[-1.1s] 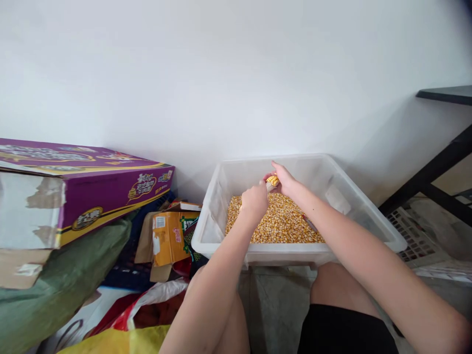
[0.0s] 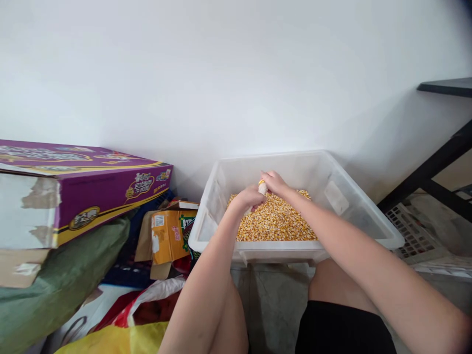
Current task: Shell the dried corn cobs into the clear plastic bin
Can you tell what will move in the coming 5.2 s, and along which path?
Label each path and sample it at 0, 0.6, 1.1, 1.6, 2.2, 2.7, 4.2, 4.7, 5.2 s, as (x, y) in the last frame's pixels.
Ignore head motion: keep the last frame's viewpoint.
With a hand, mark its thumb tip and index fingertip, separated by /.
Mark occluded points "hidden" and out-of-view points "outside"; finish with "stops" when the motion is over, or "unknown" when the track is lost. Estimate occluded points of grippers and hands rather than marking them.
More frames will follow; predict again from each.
pale shelled corn cob: (263, 189) (264, 182) (264, 185) (263, 182) (267, 182) (264, 181) (252, 183) (242, 178) (250, 182)
left hand: (263, 203)/(266, 202) (256, 190)/(258, 186) (270, 195)/(270, 197) (261, 190)/(258, 187) (271, 194)/(272, 193) (264, 194)/(265, 190) (240, 161)/(254, 172) (231, 161)/(241, 167) (236, 157)/(245, 169)
right hand: (259, 172)/(262, 185) (270, 158)/(264, 175) (263, 164)/(267, 179) (269, 159)/(264, 175) (269, 158)/(266, 175) (268, 163)/(264, 175) (264, 167)/(264, 176) (246, 171)/(246, 189) (245, 184)/(254, 190)

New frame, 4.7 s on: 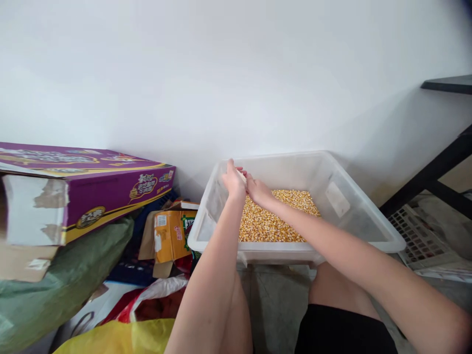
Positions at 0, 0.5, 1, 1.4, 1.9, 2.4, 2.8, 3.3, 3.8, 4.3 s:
pale shelled corn cob: (242, 179) (249, 183) (249, 183) (258, 182) (264, 184) (269, 186) (269, 184) (268, 184) (274, 185) (273, 189)
left hand: (231, 163)/(241, 168) (236, 159)/(245, 171) (250, 163)/(244, 170) (247, 159)/(253, 167) (256, 159)/(260, 159) (256, 163)/(258, 159) (259, 167)/(260, 160) (257, 164)/(262, 168) (264, 165)/(266, 166) (261, 168)/(261, 167)
right hand: (245, 172)/(245, 191) (245, 185)/(253, 192) (249, 173)/(250, 189) (254, 174)/(256, 186) (259, 160)/(257, 182) (257, 163)/(259, 181) (261, 160)/(262, 179) (258, 164)/(260, 178) (261, 161)/(268, 178) (258, 168)/(264, 180)

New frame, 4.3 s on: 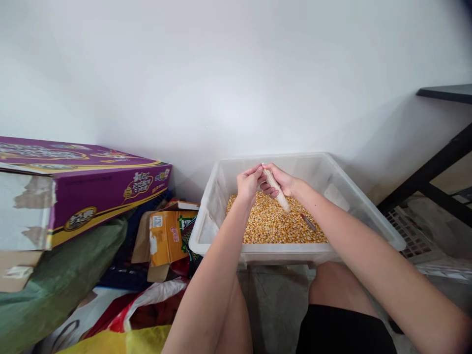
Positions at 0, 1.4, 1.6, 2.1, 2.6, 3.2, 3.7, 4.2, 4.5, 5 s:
pale shelled corn cob: (276, 189) (273, 183) (268, 175) (265, 169) (258, 168) (268, 161) (273, 168) (216, 190) (158, 347) hidden
yellow mesh bag: (122, 342) (122, 342) (122, 342) (122, 342) (122, 342) (122, 342) (122, 342) outside outside outside
left hand: (264, 168)/(264, 167) (269, 170)/(267, 169) (258, 164)/(257, 165) (250, 161)/(247, 163) (248, 159)/(244, 164) (265, 167)/(263, 169) (277, 205)/(272, 209) outside/(175, 350) outside outside
right hand: (261, 167)/(266, 180) (264, 162)/(261, 174) (268, 161)/(267, 171) (274, 154)/(273, 166) (259, 168)/(263, 178) (272, 160)/(270, 173) (275, 165)/(272, 174) (230, 200)/(228, 199) (168, 341)/(179, 332) (181, 324)/(189, 307)

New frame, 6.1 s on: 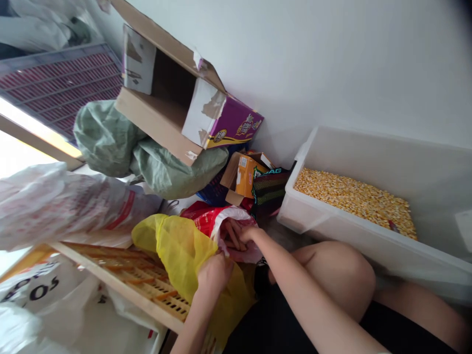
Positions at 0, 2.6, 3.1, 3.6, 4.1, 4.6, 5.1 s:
yellow mesh bag: (190, 267) (201, 266) (202, 269) (206, 240) (212, 233) (208, 243) (211, 234)
orange plastic crate with white sacks: (85, 303) (85, 303) outside outside outside stops
left hand: (229, 261)/(224, 258) outside outside outside (185, 314)/(184, 318) unknown

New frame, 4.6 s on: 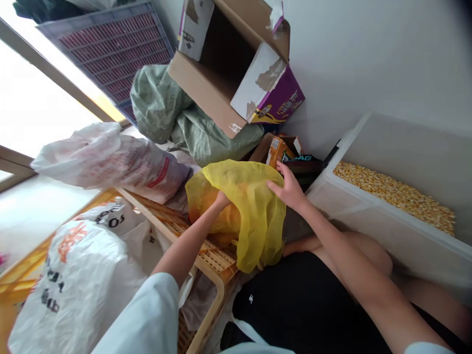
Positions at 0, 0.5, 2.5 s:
yellow mesh bag: (240, 208) (240, 203) (213, 271)
right hand: (269, 185)/(278, 163) (288, 171)/(284, 169) (280, 261)/(284, 266)

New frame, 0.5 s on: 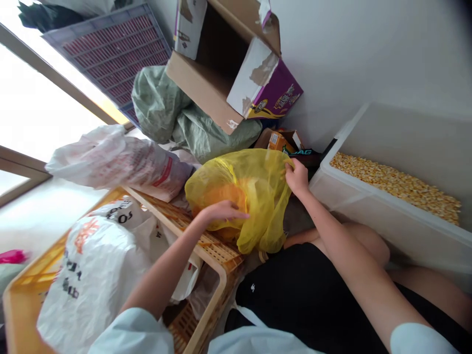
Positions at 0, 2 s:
yellow mesh bag: (240, 197) (215, 260)
left hand: (247, 212)/(241, 210) (195, 228)/(180, 215)
right hand: (286, 164)/(282, 162) (278, 249)/(282, 254)

